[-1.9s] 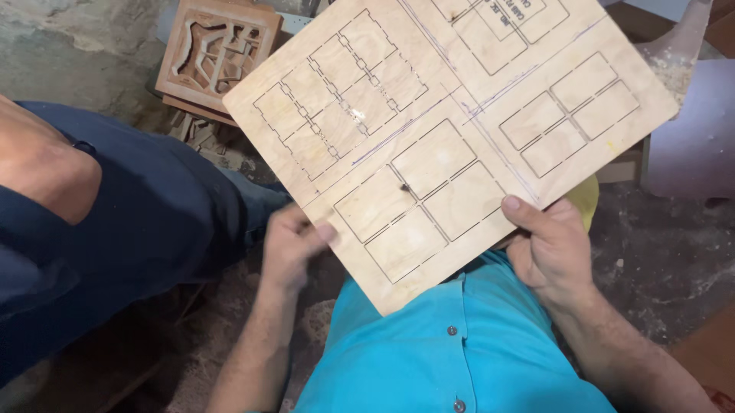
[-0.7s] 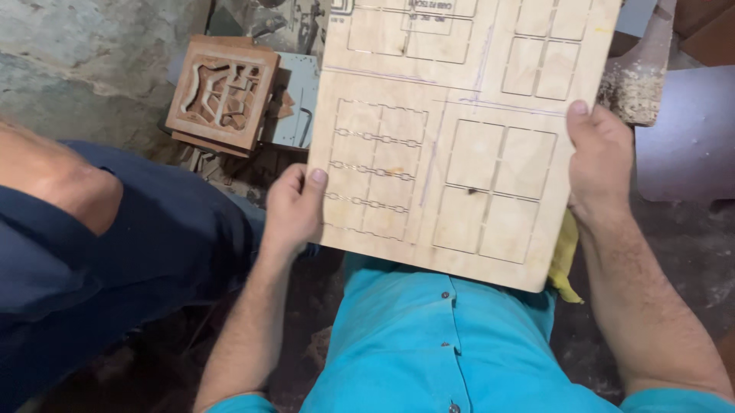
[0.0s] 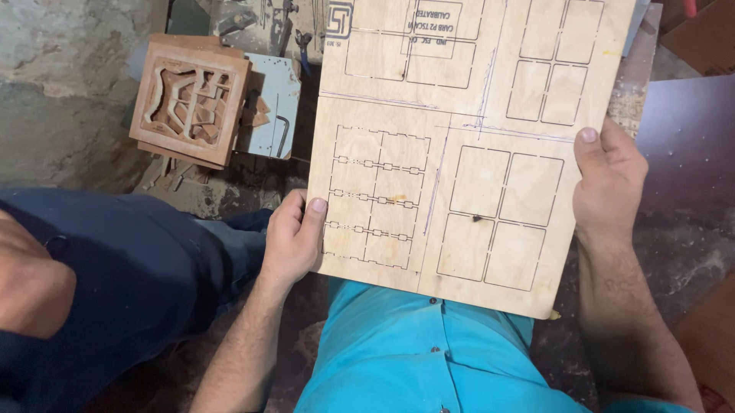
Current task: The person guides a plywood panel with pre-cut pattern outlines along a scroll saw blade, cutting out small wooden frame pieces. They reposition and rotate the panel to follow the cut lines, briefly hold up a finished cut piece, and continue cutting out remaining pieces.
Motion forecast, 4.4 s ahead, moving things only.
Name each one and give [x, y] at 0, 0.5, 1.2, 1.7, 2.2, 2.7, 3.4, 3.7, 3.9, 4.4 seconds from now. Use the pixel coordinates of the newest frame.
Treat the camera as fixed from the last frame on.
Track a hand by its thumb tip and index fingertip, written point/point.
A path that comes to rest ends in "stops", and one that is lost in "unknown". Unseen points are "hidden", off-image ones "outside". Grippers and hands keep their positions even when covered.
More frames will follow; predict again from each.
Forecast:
plywood panel with pre-cut outlines: [457, 124] [457, 128] [463, 116] [461, 121] [464, 123] [469, 120] [471, 113] [474, 110] stops
left hand: [321, 200]/[322, 207] [326, 204]/[330, 210] [324, 198]/[332, 204] [324, 202]/[331, 208] [324, 204]/[332, 210] [330, 200]/[337, 208] [336, 194]/[344, 194] stops
right hand: [587, 127]/[570, 110] [584, 128]/[600, 91] outside outside/[626, 1] outside [649, 4]/outside outside outside outside outside

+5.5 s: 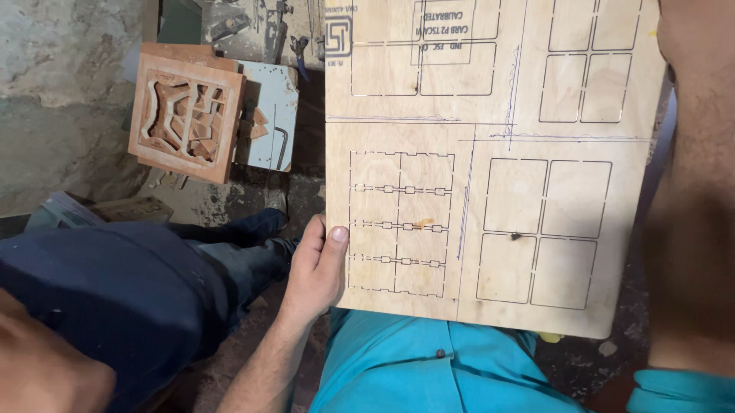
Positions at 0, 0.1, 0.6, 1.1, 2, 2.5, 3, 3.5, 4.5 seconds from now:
right hand: outside/[651, 6] outside/[652, 6] [661, 1]/[657, 8] outside outside outside outside outside outside

